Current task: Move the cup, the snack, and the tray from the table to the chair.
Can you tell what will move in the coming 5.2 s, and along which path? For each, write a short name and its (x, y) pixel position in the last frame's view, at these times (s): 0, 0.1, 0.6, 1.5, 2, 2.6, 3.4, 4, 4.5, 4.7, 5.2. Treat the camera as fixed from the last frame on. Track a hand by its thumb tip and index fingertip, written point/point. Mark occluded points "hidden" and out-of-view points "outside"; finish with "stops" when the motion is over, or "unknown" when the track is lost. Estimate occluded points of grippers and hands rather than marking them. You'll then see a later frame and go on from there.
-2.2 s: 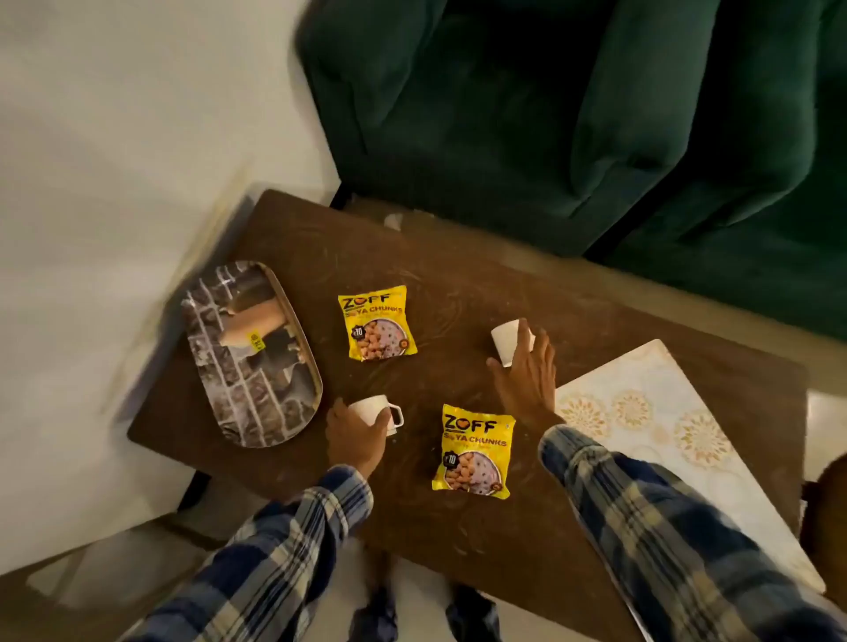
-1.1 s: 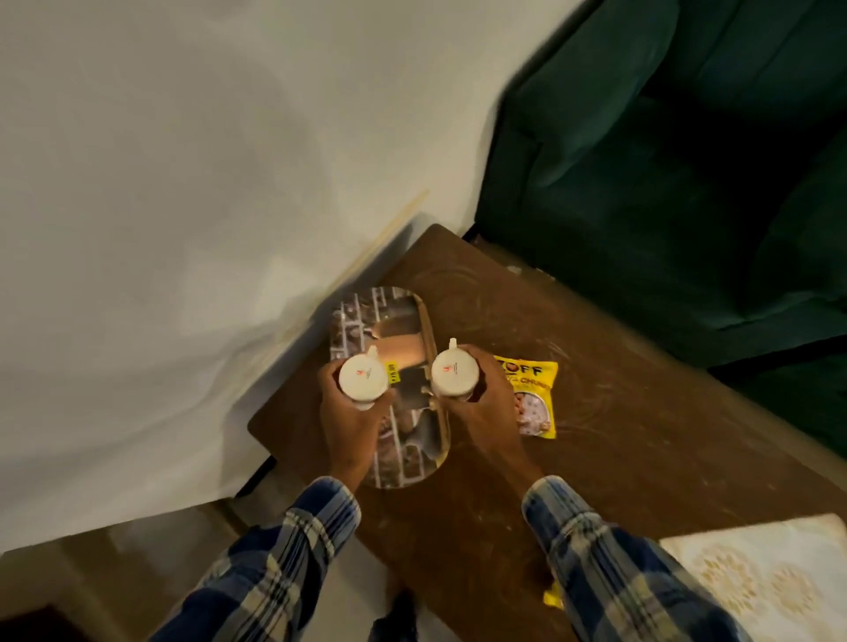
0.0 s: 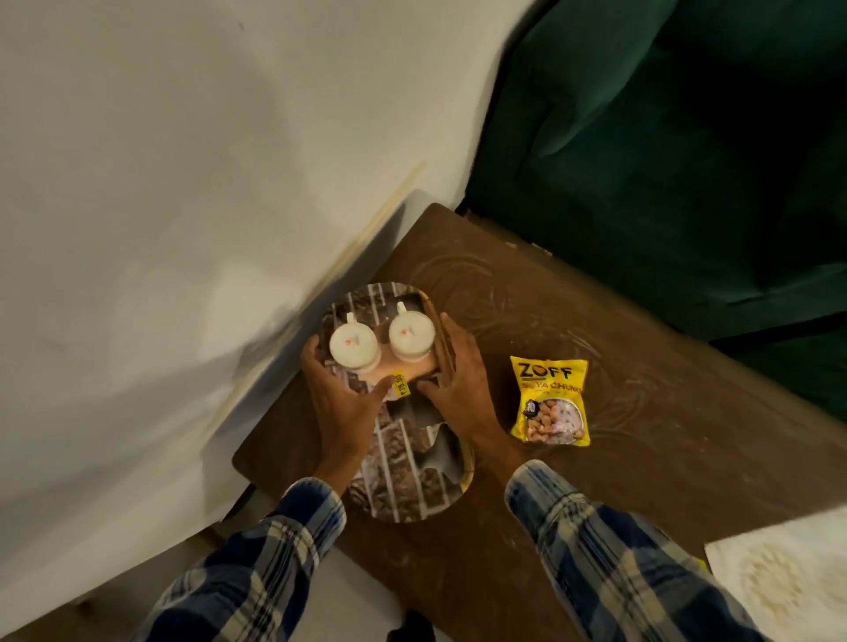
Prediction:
white cup: (355, 347) (355, 347) (355, 347) (355, 347) (355, 347) (355, 347) (385, 340) (838, 538) outside outside outside
white cup: (412, 335) (412, 335) (412, 335) (412, 335) (412, 335) (412, 335) (450, 336) outside outside outside outside
yellow soya chunks packet: (551, 401) (551, 401) (552, 398) (457, 391) (386, 385) (387, 387) (420, 394) outside outside outside outside
yellow soya chunks packet: (645, 597) (645, 597) (657, 595) (518, 516) (409, 460) (405, 459) (436, 474) outside outside outside outside
oval patterned tray: (400, 401) (400, 401) (400, 401) (400, 401) (400, 401) (400, 401) (424, 409) outside outside outside outside
left hand: (397, 380)/(324, 341) (397, 396)/(324, 361) (569, 424)/(513, 400) (453, 427)/(442, 402) (365, 419)/(369, 402) (376, 402)/(368, 391) (362, 422)/(360, 405) (764, 623)/(767, 604) outside outside outside
right hand: (414, 381)/(439, 316) (446, 406)/(464, 353) (634, 585)/(669, 576) (530, 547)/(545, 508) (419, 471)/(428, 434) (417, 453)/(431, 426) (488, 425)/(493, 407) outside outside outside outside

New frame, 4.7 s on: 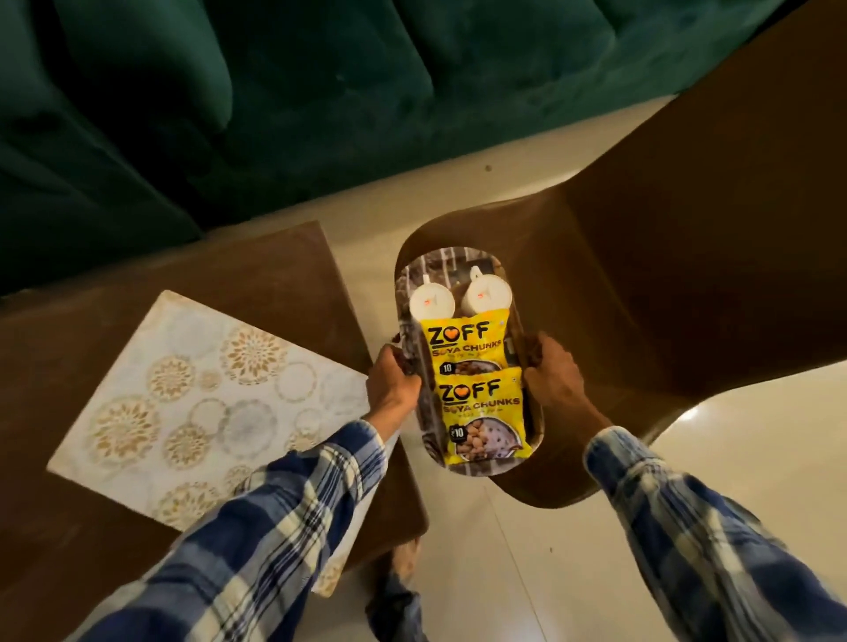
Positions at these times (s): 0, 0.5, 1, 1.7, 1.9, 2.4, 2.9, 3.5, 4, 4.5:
white cup: (431, 303) (447, 301) (450, 303) (450, 303) (450, 303) (450, 303) hidden hidden hidden hidden
yellow soya chunks packet: (466, 347) (483, 335) (484, 339) (484, 339) (484, 339) (484, 339) hidden hidden hidden hidden
yellow soya chunks packet: (483, 416) (505, 395) (486, 395) (486, 395) (486, 395) (486, 395) hidden hidden hidden hidden
oval patterned tray: (468, 361) (484, 346) (474, 342) (474, 342) (474, 342) (474, 342) hidden hidden hidden hidden
white floral placemat: (228, 430) (228, 430) (228, 430) (245, 442) (245, 450) (269, 437) (492, 356) (506, 354) (503, 339) (503, 339)
left hand: (414, 369)/(406, 360) (440, 364)/(427, 350) (365, 384)/(356, 363) (200, 491)/(157, 528) (182, 514)/(164, 515) (152, 481)/(145, 461) (417, 365)/(400, 343) (453, 355)/(400, 337) (364, 400)/(325, 355) outside
right hand: (522, 372)/(523, 352) (538, 351)/(536, 324) (500, 353)/(510, 317) (284, 386)/(304, 349) (286, 385)/(300, 349) (344, 390)/(336, 364) (578, 334)/(579, 318) (580, 344)/(611, 305) (423, 391)/(431, 336) outside

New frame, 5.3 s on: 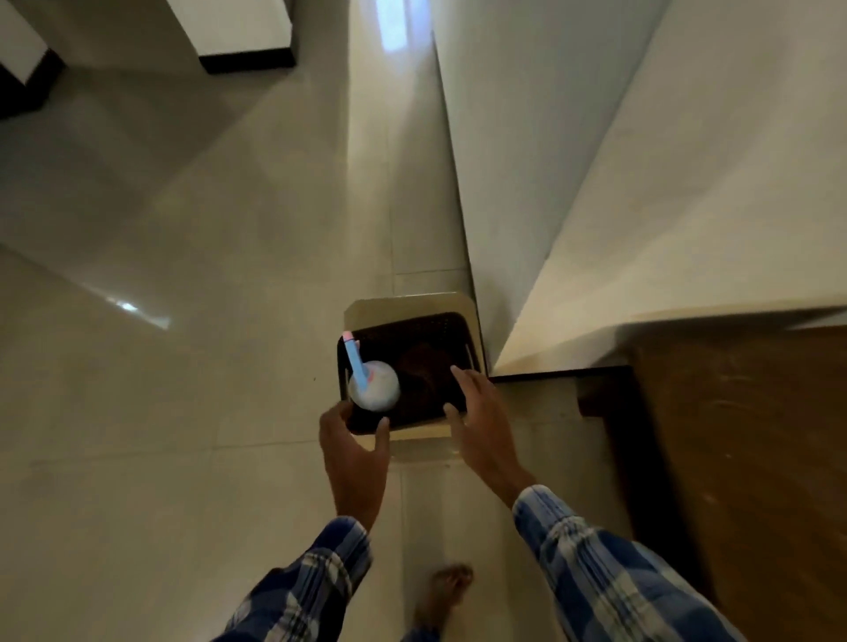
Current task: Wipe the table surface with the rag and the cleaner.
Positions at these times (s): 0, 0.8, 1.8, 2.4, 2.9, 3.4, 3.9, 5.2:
white spray bottle with blue trigger head: (369, 379) (378, 367) outside (837, 545) (703, 443) (688, 380) (797, 379) outside
dark checkered rag: (423, 373) (423, 358) outside outside (779, 444) (683, 348) outside outside
left hand: (387, 423)/(358, 408) (382, 339)/(375, 324) outside outside/(839, 508) (725, 430)/(719, 424) (704, 369)/(695, 366) (819, 376)/(815, 369) outside
right hand: (448, 407)/(456, 369) (434, 369)/(426, 351) outside outside (766, 461)/(763, 441) (680, 378)/(675, 350) (842, 439)/(845, 405) outside

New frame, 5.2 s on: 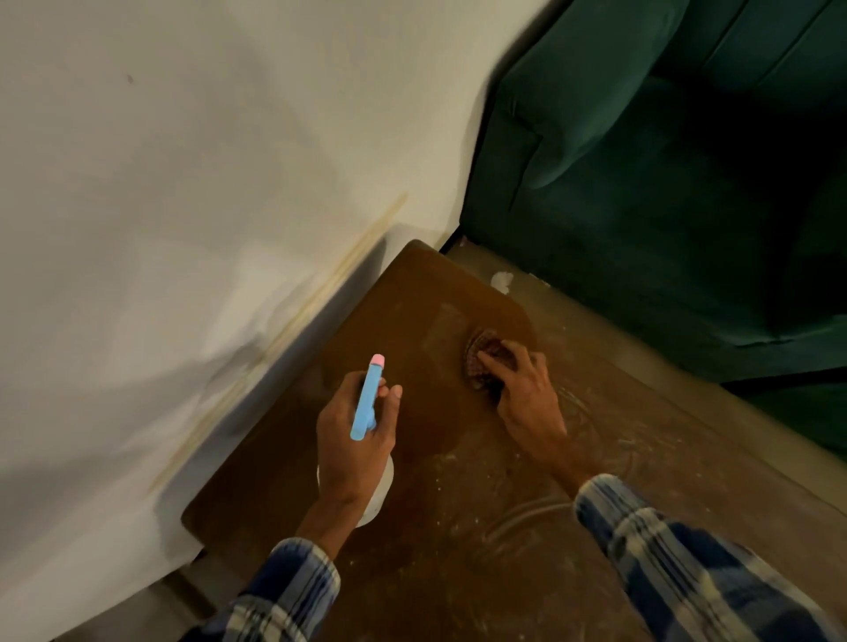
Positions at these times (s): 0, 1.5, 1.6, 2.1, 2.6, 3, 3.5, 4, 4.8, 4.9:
white spray bottle with blue trigger head: (360, 446) outside outside (495, 605) (444, 465) (368, 377) (328, 349) (303, 373) (457, 413) (472, 431)
dark checkered rag: (486, 360) (395, 528) (463, 503) (616, 473) (576, 404) (427, 318) (386, 267) (358, 377) (591, 377) (555, 390)
left hand: (399, 392)/(386, 382) (289, 641)/(278, 641) outside/(332, 641) (551, 538)/(528, 528) (499, 419)/(482, 409) (423, 336)/(410, 326) (379, 309)/(368, 301) (356, 329)/(343, 323) (512, 383)/(503, 370) (526, 399)/(520, 388)
right hand: (501, 389)/(485, 349) (429, 559)/(393, 518) (491, 543)/(462, 497) (630, 514)/(616, 464) (573, 439)/(579, 398) (415, 347)/(418, 315) (387, 290)/(382, 261) (348, 406)/(329, 366) (581, 408)/(591, 366) (557, 427)/(555, 381)

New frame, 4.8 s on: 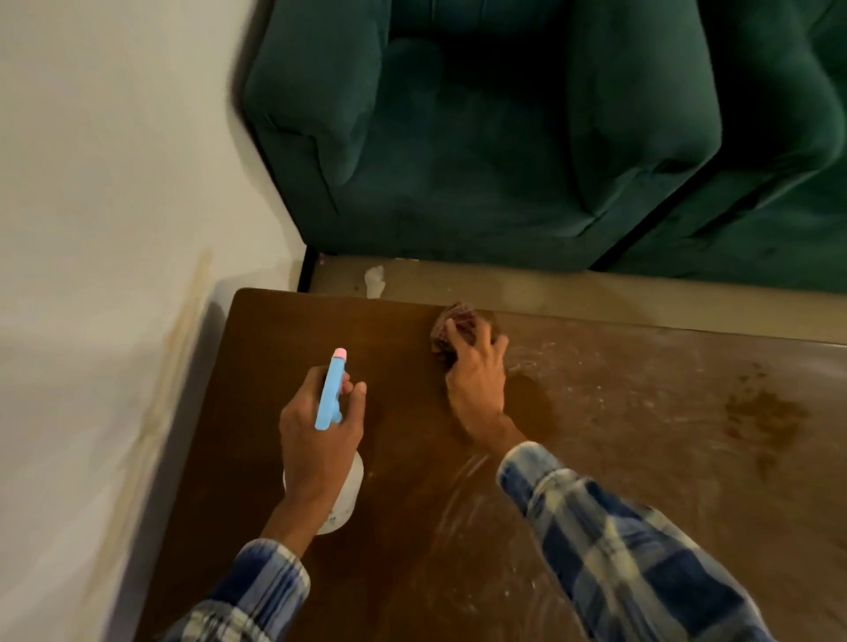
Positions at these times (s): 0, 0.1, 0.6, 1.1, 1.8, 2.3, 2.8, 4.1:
white spray bottle with blue trigger head: (326, 445) (348, 452) (403, 563) outside outside outside outside outside
dark checkered rag: (454, 332) (430, 361) (537, 403) (367, 425) (177, 589) outside (576, 602) outside
left hand: (366, 386)/(351, 378) (387, 392)/(375, 386) (435, 478)/(413, 471) (307, 622)/(288, 623) outside outside outside outside
right hand: (460, 364)/(450, 322) (450, 392)/(427, 353) (559, 441)/(534, 396) (386, 458)/(362, 418) (208, 605)/(167, 586) outside outside/(572, 597) outside/(607, 637)

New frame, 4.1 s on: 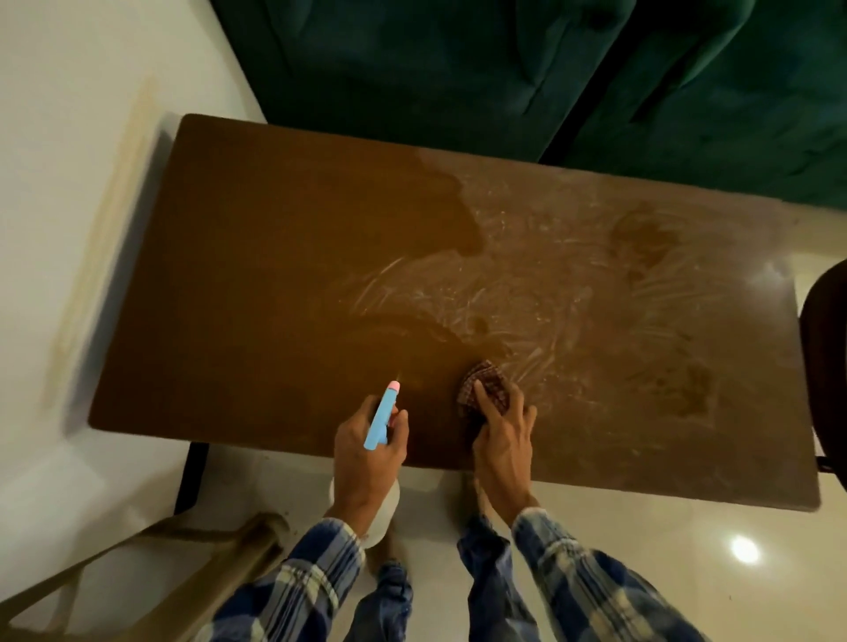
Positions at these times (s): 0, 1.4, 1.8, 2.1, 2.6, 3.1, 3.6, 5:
white spray bottle with blue trigger head: (371, 466) (434, 276) (378, 223) (365, 209) (399, 241) (372, 354) (313, 443) (470, 429)
dark checkered rag: (483, 390) (531, 230) (405, 175) (418, 156) (453, 217) (462, 257) (411, 311) (575, 352)
left hand: (407, 412)/(396, 409) (462, 230)/(453, 226) (408, 184)/(397, 178) (397, 172)/(386, 163) (434, 201)/(419, 193) (394, 295)/(378, 290) (339, 380)/(327, 381) (510, 375)/(492, 369)
right hand: (491, 429)/(480, 385) (537, 260)/(531, 225) (415, 199)/(402, 167) (429, 182)/(413, 147) (465, 241)/(448, 207) (477, 290)/(460, 251) (418, 349)/(405, 306) (583, 389)/(574, 347)

